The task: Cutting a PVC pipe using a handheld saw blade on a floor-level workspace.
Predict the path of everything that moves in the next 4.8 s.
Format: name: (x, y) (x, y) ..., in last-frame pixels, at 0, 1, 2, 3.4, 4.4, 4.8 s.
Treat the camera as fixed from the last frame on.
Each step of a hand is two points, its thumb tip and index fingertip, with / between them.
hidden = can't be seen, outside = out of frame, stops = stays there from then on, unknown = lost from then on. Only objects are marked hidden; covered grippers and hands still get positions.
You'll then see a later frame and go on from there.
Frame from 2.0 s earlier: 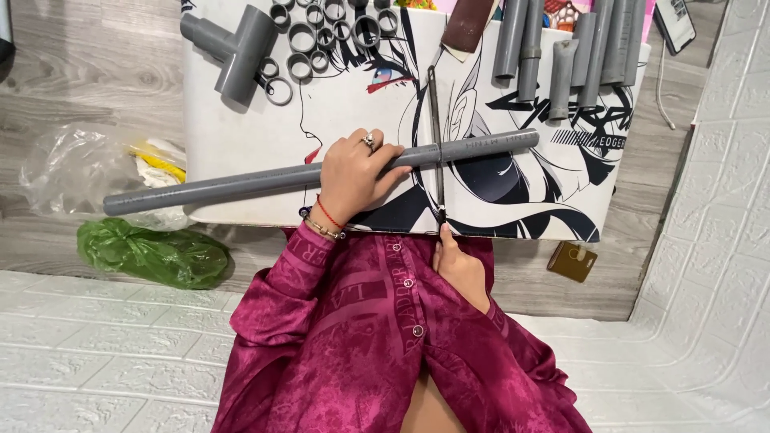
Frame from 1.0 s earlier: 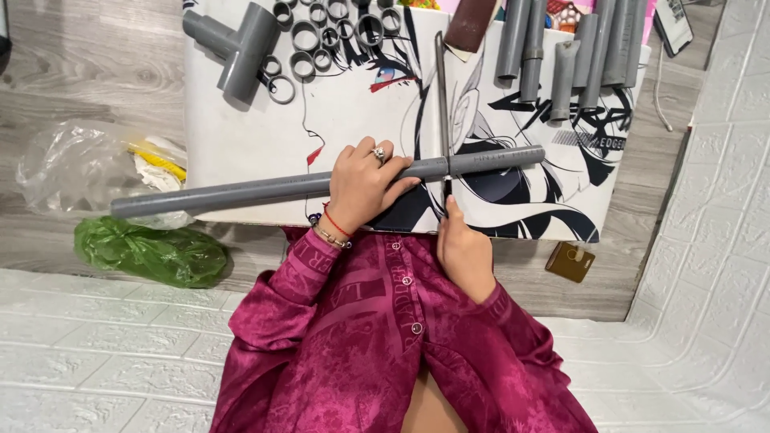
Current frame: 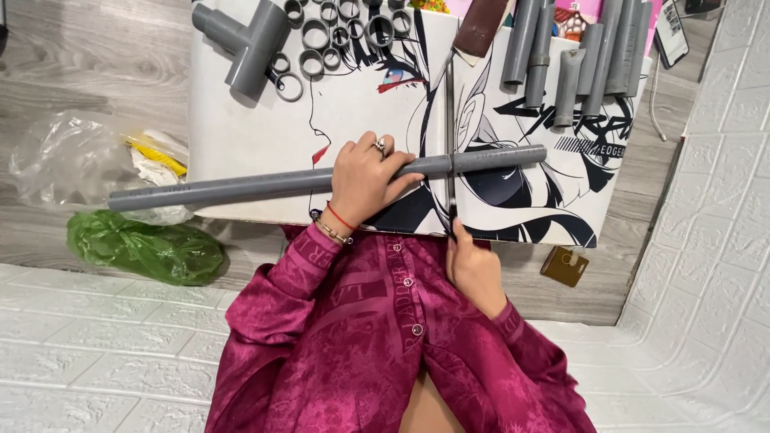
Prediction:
small hacksaw with black handle: (451, 154) (451, 172) (455, 176) (489, 160) (465, 159) (462, 156)
right hand: (453, 244)/(457, 221) (453, 253)/(458, 229) (469, 259)/(473, 239) (503, 256)/(508, 238) (472, 241)/(478, 227) (464, 237)/(471, 226)

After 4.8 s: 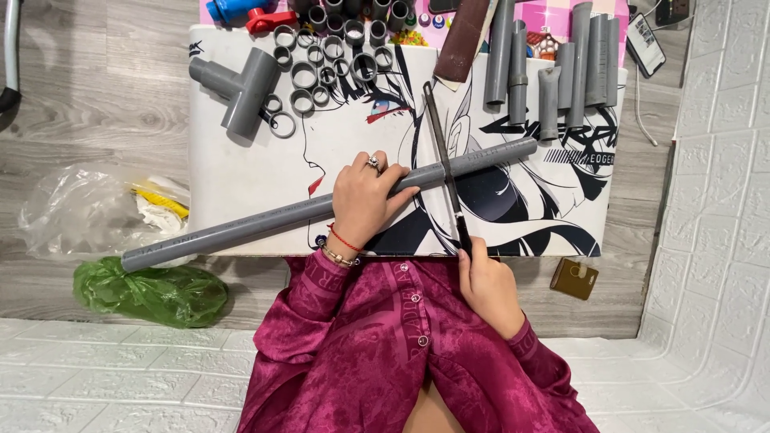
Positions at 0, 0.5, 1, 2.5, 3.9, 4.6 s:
right hand: (460, 252)/(466, 241) (456, 250)/(465, 239) (453, 247)/(463, 239) (464, 248)/(471, 226) (453, 249)/(460, 230) (460, 245)/(467, 223)

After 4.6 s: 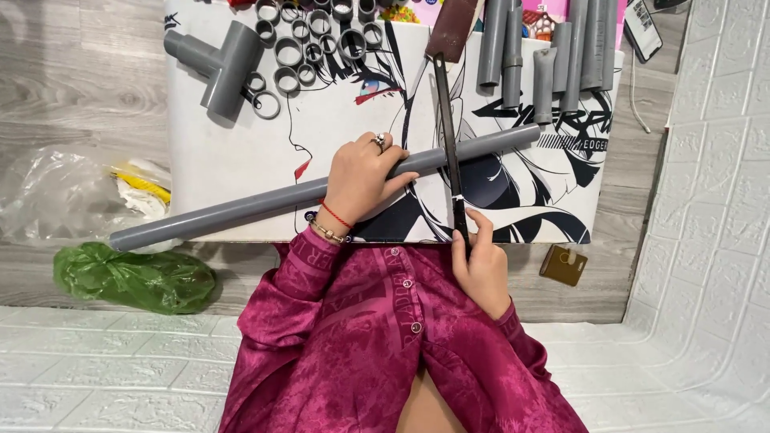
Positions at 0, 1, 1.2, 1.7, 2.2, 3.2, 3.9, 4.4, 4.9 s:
long gray PVC pipe: (324, 189) (328, 189) (329, 190) (331, 191) (331, 193) (329, 190) (331, 192) (337, 194) (337, 198)
small hacksaw with black handle: (452, 156) (451, 155) (449, 151) (450, 154) (450, 150) (450, 160) (449, 160) (452, 169) (447, 141)
right hand: (458, 234)/(466, 211) (453, 234)/(459, 214) (446, 229)/(451, 210) (448, 233)/(453, 212) (451, 231)/(455, 208) (454, 242)/(455, 220) (460, 240)/(458, 217) (458, 249)/(459, 227) (457, 222)/(456, 200)

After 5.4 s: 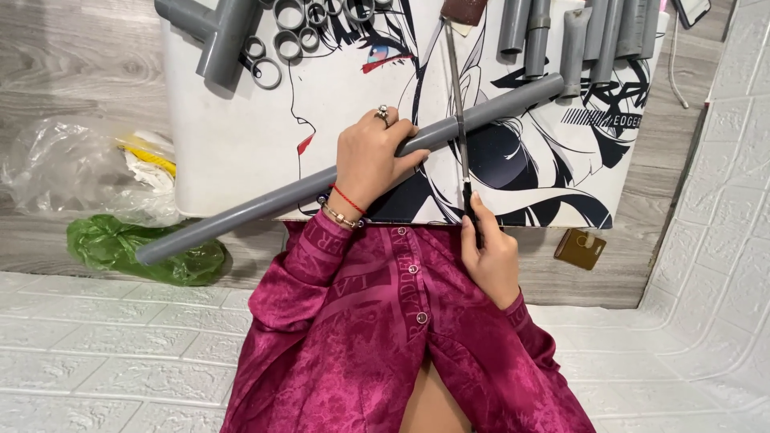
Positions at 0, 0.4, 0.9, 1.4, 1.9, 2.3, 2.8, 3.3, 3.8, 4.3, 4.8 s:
long gray PVC pipe: (345, 174) (345, 174) (340, 178) (362, 176) (321, 174) (320, 168) (307, 156) (305, 157) (303, 157) (311, 162) (311, 162)
small hacksaw with black handle: (462, 135) (462, 139) (459, 148) (417, 193) (424, 126) (435, 126) (441, 126) (431, 138) (428, 127) (433, 135) (435, 121)
left hand: (424, 153)/(409, 136) (422, 154)/(409, 137) (418, 160)/(404, 143) (378, 177)/(363, 164) (393, 137)/(375, 121) (395, 133)/(379, 114) (393, 135)/(382, 114) (394, 134)/(378, 115) (394, 136)/(379, 122) (397, 139)/(383, 126) (401, 143)/(386, 127)
right hand: (467, 220)/(469, 194) (470, 227)/(471, 202) (475, 232)/(474, 206) (453, 248)/(450, 223) (447, 207)/(446, 181) (459, 222)/(456, 196) (459, 221)/(463, 185) (451, 227)/(449, 191) (445, 217)/(443, 185) (445, 226)/(442, 200) (446, 216)/(445, 188)

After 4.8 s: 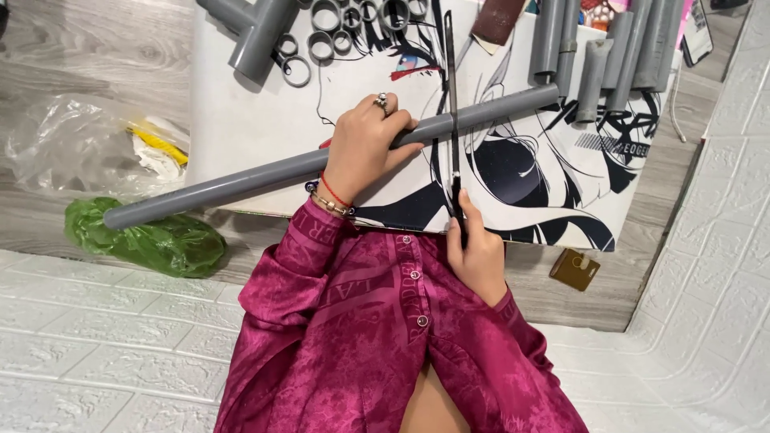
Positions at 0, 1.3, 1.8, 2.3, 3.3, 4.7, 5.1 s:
long gray PVC pipe: (328, 159) (329, 160) (336, 157) (334, 167) (327, 173) (334, 173) (335, 174)
small hacksaw with black handle: (455, 127) (455, 126) (459, 141) (459, 143) (458, 149) (460, 145) (461, 159)
left hand: (420, 147)/(407, 130) (419, 145)/(408, 128) (421, 139)/(409, 123) (419, 155)/(410, 138) (418, 167)/(410, 147) (423, 164)/(413, 147) (424, 164)/(414, 147)
right hand: (459, 223)/(459, 195) (459, 217)/(461, 192) (464, 234)/(466, 210) (466, 237)/(465, 208) (464, 237)/(463, 208) (464, 233)/(464, 207) (467, 251)/(465, 221)

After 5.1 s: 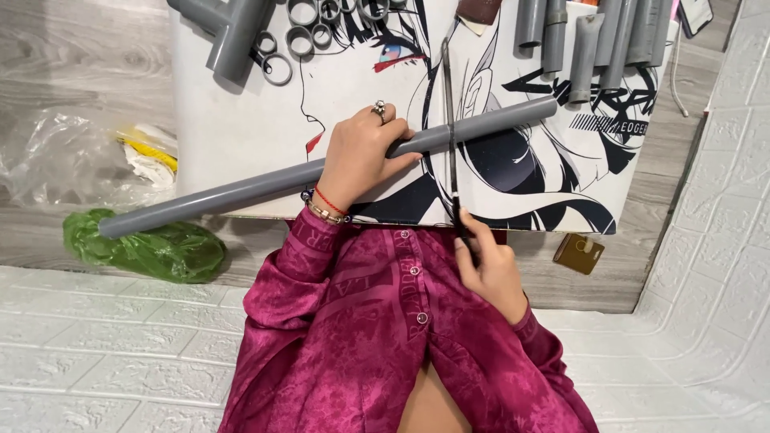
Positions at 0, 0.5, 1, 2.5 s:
small hacksaw with black handle: (452, 149) (457, 155) (457, 142) (451, 117)
left hand: (416, 156)/(404, 139) (419, 161)/(407, 145) (421, 154)/(412, 140) (418, 140)/(404, 130)
right hand: (463, 241)/(459, 212) (470, 245)/(466, 217) (464, 233)/(467, 203) (456, 211)/(458, 181)

